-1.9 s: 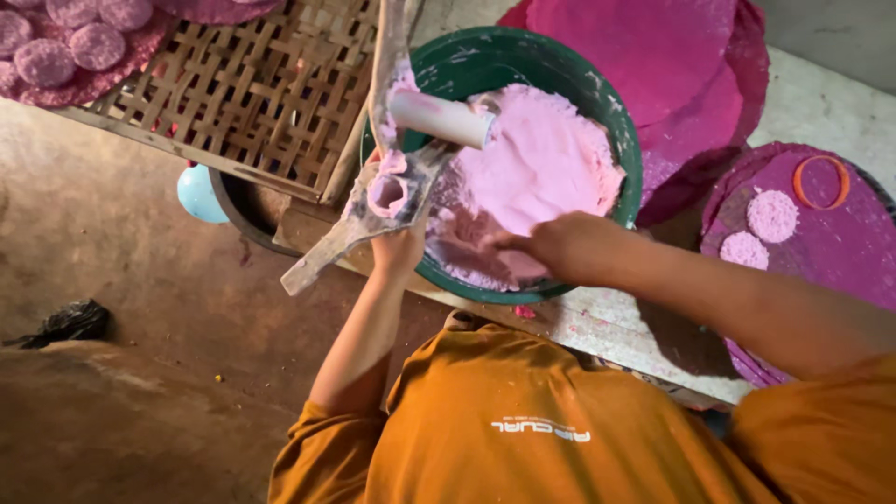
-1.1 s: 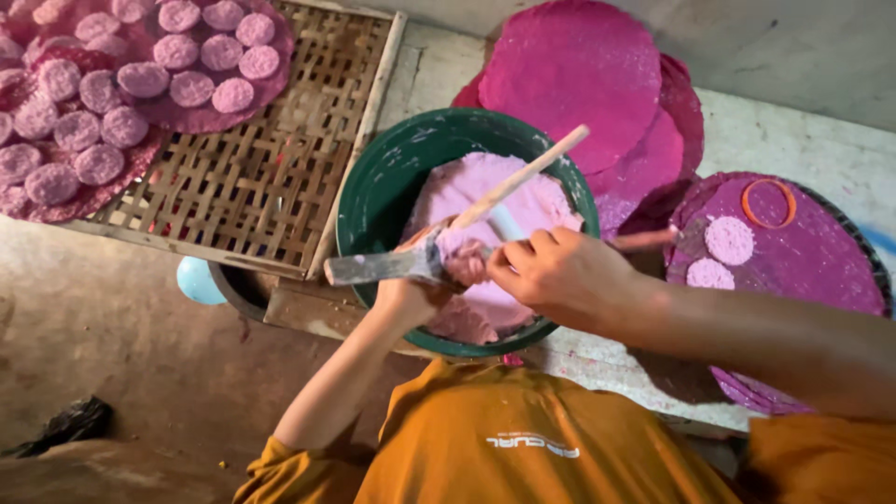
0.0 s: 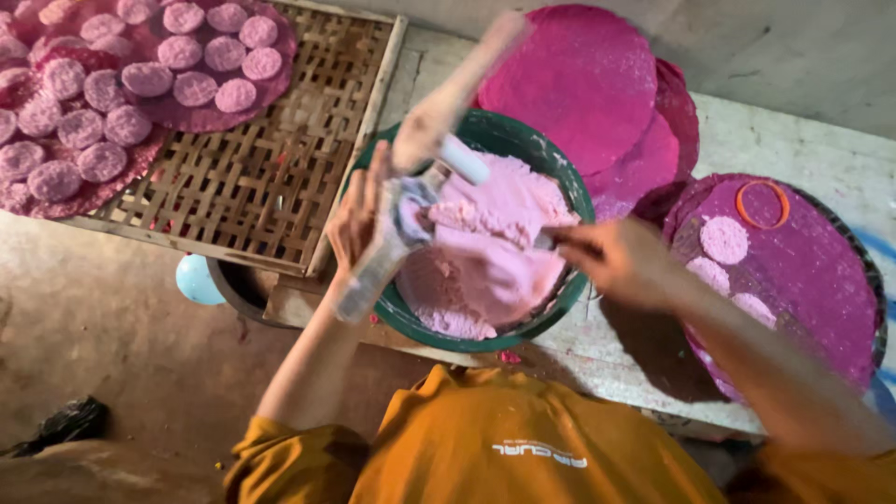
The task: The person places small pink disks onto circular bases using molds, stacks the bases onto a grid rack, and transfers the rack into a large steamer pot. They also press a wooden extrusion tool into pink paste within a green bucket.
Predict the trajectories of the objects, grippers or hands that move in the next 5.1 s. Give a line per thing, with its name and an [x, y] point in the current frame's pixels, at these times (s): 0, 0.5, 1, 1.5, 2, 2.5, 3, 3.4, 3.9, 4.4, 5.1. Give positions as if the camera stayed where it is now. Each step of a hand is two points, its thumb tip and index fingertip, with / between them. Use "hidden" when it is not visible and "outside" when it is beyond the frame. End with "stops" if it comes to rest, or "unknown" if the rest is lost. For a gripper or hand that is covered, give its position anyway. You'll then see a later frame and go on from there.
wooden extrusion press: [413, 203] [425, 245] [426, 250] [433, 241] [434, 230] [389, 188] [398, 203] [339, 180] [726, 303] [826, 384] outside
wooden-handled spatula knife: [549, 238] [670, 260] [660, 249] [647, 259] [624, 263] [480, 270] [519, 251] [522, 255] [497, 291] stops
round tray with magenta mats: [774, 287] [774, 287] [774, 287] [774, 287] [774, 287] [774, 287] [774, 287] [774, 287] [774, 287] [774, 287] [724, 288]
left hand: [420, 196]/[389, 152] [452, 257]/[439, 224] [429, 229]/[445, 216] [453, 238]/[444, 208] [443, 234]/[428, 188] [408, 199]/[365, 145] [413, 194]/[388, 154] [374, 186]/[359, 166] [647, 352]/[668, 315] [792, 416]/[809, 393] [665, 208]/[660, 211]
right hand: [559, 254]/[548, 234] [546, 279]/[531, 261] [542, 277]/[528, 260] [525, 275]/[512, 257] [516, 267]/[509, 253] [504, 289]/[488, 270] [521, 256]/[513, 238] [541, 276]/[518, 257] outside/[890, 177] outside outside

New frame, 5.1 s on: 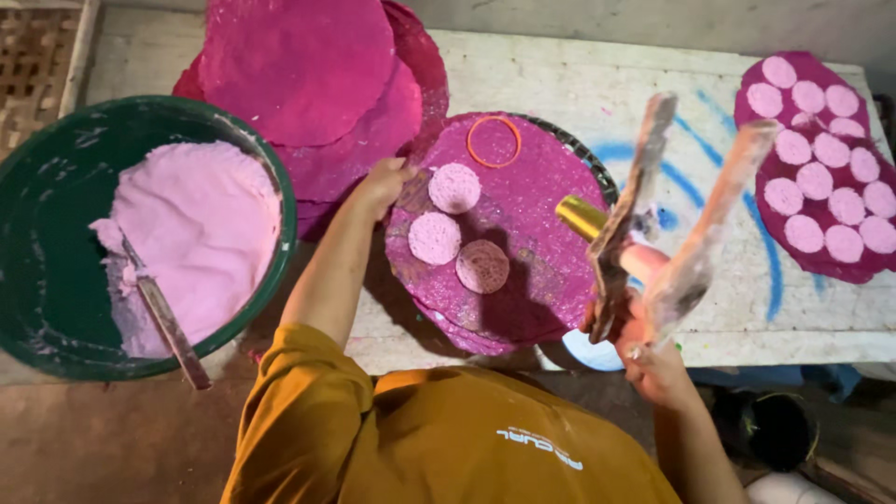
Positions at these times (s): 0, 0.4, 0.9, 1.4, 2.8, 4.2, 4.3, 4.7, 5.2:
wooden extrusion press: [647, 245] [618, 243] [616, 240] [493, 253] [457, 180] [539, 189] [557, 199] [607, 251] [623, 267]
orange ring mold: [493, 141] [493, 141] [443, 226] [445, 221] [445, 221] [445, 221] [445, 221] [442, 226] [445, 233]
round tray with magenta mats: [501, 231] [501, 250] [502, 236] stops
left hand: [419, 168]/[423, 170] [423, 295]/[390, 264] [422, 215]/[421, 198] [400, 148]/[468, 136] [348, 108]/[378, 116] [442, 247]/[453, 208] [446, 245]/[454, 214] [427, 267]/[446, 233] [443, 272]/[443, 199]
right hand: [635, 350]/[605, 297] [606, 339]/[583, 289] [596, 333]/[576, 286] [572, 289]/[521, 324] [510, 212]/[515, 248] [579, 236]/[543, 246] [596, 249]/[550, 232] [630, 316]/[577, 281] [639, 335]/[593, 289]

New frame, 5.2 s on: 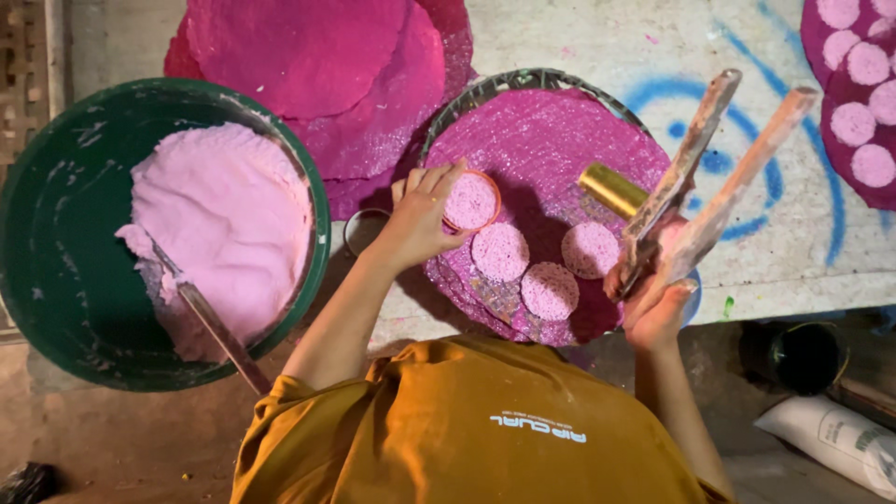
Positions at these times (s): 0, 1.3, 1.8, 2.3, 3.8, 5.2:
wooden extrusion press: [675, 217] [471, 115] [490, 98] [507, 108] [628, 129] [487, 248]
orange ring mold: [469, 202] [476, 148] [476, 148] [476, 148] [481, 154] [513, 191]
left hand: [470, 240]/[462, 160] [328, 36]/[372, 56] [362, 25]/[395, 49] [385, 40]/[416, 58] [460, 172]/[470, 127] [509, 318]/[530, 260]
right hand: [697, 294]/[639, 243] [525, 123]/[548, 170] [538, 113]/[554, 129] [551, 120]/[572, 152] [654, 189]/[601, 204] [565, 338]/[579, 291]

